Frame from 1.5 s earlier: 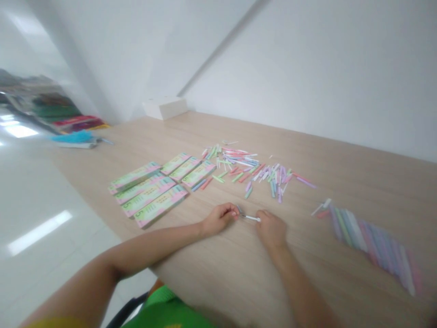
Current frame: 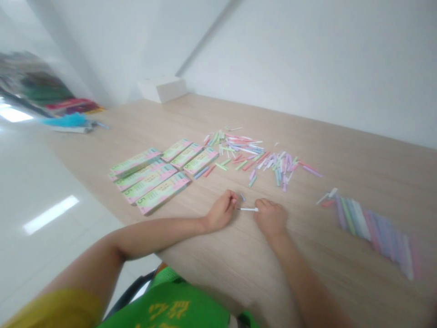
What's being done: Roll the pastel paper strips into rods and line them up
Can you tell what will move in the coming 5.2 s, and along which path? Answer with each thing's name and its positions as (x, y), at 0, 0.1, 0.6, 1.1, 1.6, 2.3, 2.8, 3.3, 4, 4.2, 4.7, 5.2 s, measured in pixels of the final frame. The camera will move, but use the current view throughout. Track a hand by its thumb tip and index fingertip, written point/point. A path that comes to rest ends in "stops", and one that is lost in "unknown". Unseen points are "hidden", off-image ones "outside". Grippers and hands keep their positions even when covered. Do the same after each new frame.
white pen-like rod: (254, 210) (250, 212) (256, 216) (263, 217) (264, 219) (261, 214) (284, 221) (297, 219) (300, 211) (292, 215) (286, 218) (276, 207)
left hand: (237, 198)/(237, 202) (236, 201)/(237, 203) (233, 195)/(234, 198) (242, 210)/(241, 212) (242, 212)/(241, 214) (251, 207)/(251, 196) (273, 196)/(278, 199) (285, 231)/(291, 239) (286, 221)/(288, 228) (283, 227)/(285, 233) (281, 231)/(279, 241) (271, 211)/(273, 218)
right hand: (260, 208)/(258, 209) (253, 212)/(253, 211) (247, 209)/(249, 217) (251, 209)/(253, 217) (253, 211)/(254, 219) (249, 207)/(248, 216) (287, 209)/(283, 223) (321, 210)/(301, 209) (317, 196)/(318, 212) (305, 199)/(309, 214) (290, 206)/(286, 220) (278, 198)/(278, 210)

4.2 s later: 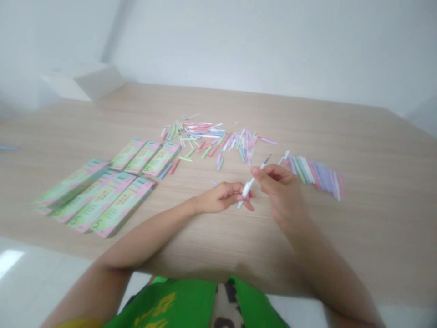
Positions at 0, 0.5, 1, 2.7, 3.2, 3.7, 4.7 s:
white pen-like rod: (251, 184) (246, 189) (240, 181) (264, 175) (268, 171) (275, 167) (261, 172)
left hand: (246, 197)/(251, 201) (245, 201)/(247, 210) (236, 187)/(241, 192) (187, 139)/(189, 141) unknown
right hand: (255, 167)/(262, 179) (244, 178)/(246, 190) (238, 173)/(242, 183) (259, 179)/(256, 180) (262, 175)/(261, 176) (266, 173)/(265, 174) (258, 176)/(256, 178)

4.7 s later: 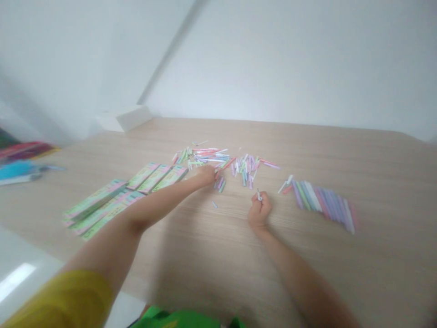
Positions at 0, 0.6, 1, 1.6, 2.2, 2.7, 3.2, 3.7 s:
white pen-like rod: (259, 197) (266, 195) (263, 197) (263, 195) (263, 194) (251, 197) (237, 206) (231, 205)
short white cap tube: hidden hidden hidden hidden hidden (216, 171) (213, 196) (209, 196)
left hand: (216, 176)/(211, 174) (235, 168)/(237, 171) (235, 168)/(236, 167) unknown
right hand: (257, 200)/(254, 203) (261, 199)/(258, 201) (257, 200)/(256, 202) (260, 198)/(258, 201) (260, 198)/(258, 201) (252, 199)/(247, 199) (241, 206)/(239, 207) (239, 208)/(238, 210)

